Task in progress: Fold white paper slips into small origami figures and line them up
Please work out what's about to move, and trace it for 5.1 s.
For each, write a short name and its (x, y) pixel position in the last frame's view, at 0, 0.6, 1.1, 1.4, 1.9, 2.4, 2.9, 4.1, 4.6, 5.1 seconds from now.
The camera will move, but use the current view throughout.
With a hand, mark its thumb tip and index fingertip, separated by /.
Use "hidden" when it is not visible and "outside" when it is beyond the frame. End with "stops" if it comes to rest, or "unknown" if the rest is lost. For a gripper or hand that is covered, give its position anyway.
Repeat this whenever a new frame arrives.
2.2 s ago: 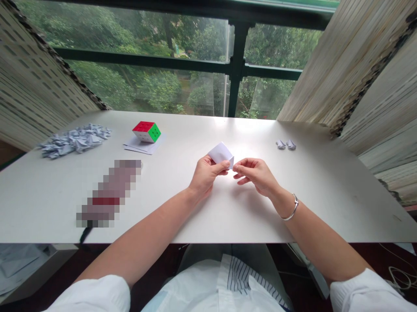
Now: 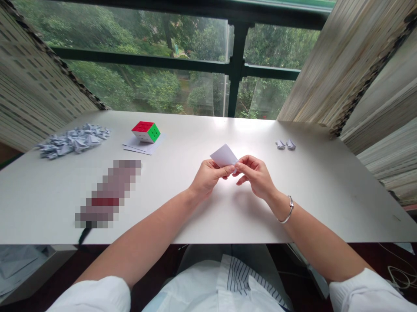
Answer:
left hand: (237, 169)/(234, 168) (235, 164)/(235, 166) (234, 165)/(234, 166) (235, 165)/(234, 167) (232, 163)/(232, 167) (234, 166)/(233, 169) (233, 163)/(232, 164) (234, 166)/(233, 167) (234, 164)/(232, 166) (233, 159)/(239, 165)

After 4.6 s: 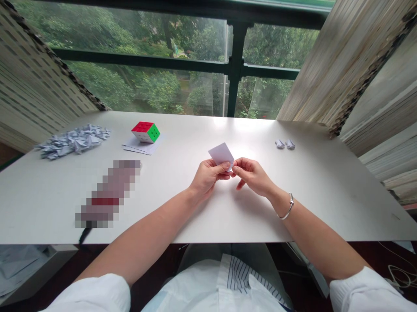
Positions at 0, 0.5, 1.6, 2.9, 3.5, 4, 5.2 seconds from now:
white folded paper slip: (221, 154) (228, 157) (227, 183) (224, 177) (226, 178) (230, 176) (231, 176)
left hand: (233, 164)/(231, 165) (232, 159)/(238, 165) (236, 173)/(233, 174) (233, 165)/(231, 162) (234, 166)/(231, 166) (235, 167)/(231, 163) (235, 166)/(232, 161)
right hand: (230, 168)/(232, 170) (237, 161)/(241, 166) (235, 174)/(238, 177) (239, 174)/(232, 171) (239, 173)/(234, 172) (237, 165)/(238, 167) (235, 164)/(236, 166)

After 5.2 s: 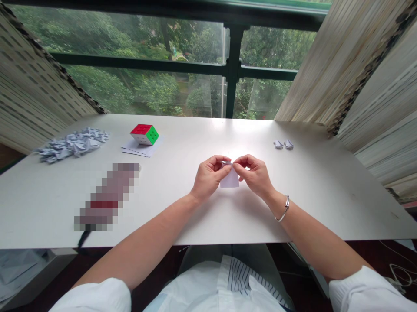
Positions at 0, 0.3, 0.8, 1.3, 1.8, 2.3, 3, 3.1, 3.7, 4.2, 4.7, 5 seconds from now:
white folded paper slip: (230, 177) (230, 172) (231, 173) (230, 175) (228, 175) (228, 176) (235, 177) (236, 178) (236, 182) (235, 182) (231, 167) (226, 167)
left hand: (234, 167)/(231, 162) (232, 167)/(230, 160) (233, 170)/(233, 159) (233, 167)/(232, 160) (230, 163)/(228, 161) (232, 163)/(227, 164) (232, 167)/(230, 168) (232, 169)/(230, 170) (234, 172)/(232, 171) (235, 171)/(230, 172) (228, 162)/(226, 163) (227, 160)/(226, 163)

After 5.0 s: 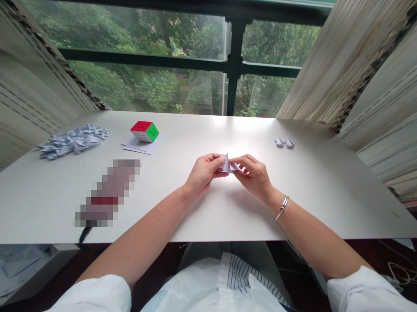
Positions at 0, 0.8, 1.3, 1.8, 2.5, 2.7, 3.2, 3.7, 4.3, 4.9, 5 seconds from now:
white folded paper slip: (227, 165) (228, 164) (230, 168) (228, 170) (229, 172) (229, 173) (227, 171) (224, 168) (225, 164) (227, 159) (228, 159)
left hand: (228, 158)/(226, 161) (229, 159)/(228, 159) (233, 164)/(230, 162) (232, 164)/(230, 165) (232, 162)/(230, 166) (233, 163)/(230, 167) (232, 163)/(228, 166) (226, 159)/(223, 163) (226, 157)/(225, 156) (229, 165)/(226, 152) (230, 166)/(228, 154)
right hand: (235, 169)/(229, 164) (235, 164)/(228, 163) (231, 166)/(234, 161) (228, 167)/(234, 172) (228, 169)/(236, 173) (227, 169)/(236, 174) (225, 172)/(239, 182) (226, 176)/(232, 181) (234, 173)/(227, 172) (233, 164)/(235, 168) (233, 163)/(236, 165)

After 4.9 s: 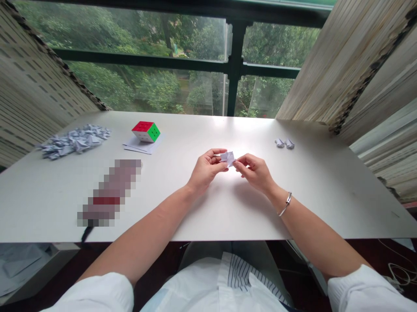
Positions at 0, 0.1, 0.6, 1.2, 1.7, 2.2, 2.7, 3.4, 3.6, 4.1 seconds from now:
left hand: (229, 165)/(227, 152) (230, 166)/(229, 154) (230, 165)/(227, 154) (234, 164)/(232, 156) (235, 166)/(231, 154) (233, 166)/(230, 152) (233, 167)/(228, 149) (235, 165)/(232, 164) (234, 162)/(230, 164) (233, 162)/(227, 165)
right hand: (233, 164)/(236, 168) (234, 163)/(236, 165) (233, 166)/(233, 166) (234, 161)/(239, 166) (235, 160)/(240, 165) (234, 160)/(236, 162) (233, 162)/(236, 165) (239, 157)/(241, 162) stops

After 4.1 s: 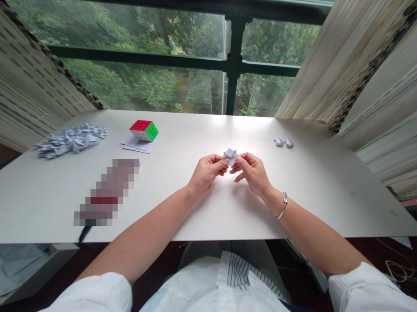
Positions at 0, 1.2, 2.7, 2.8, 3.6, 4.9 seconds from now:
left hand: (232, 161)/(226, 164) (231, 163)/(225, 169) (230, 159)/(232, 156) (230, 161)/(231, 161) (229, 163)/(229, 153) (227, 161)/(226, 154)
right hand: (235, 157)/(237, 163) (229, 165)/(231, 172) (234, 162)/(237, 168) (233, 163)/(236, 168) (232, 167)/(229, 156) (233, 164)/(232, 149)

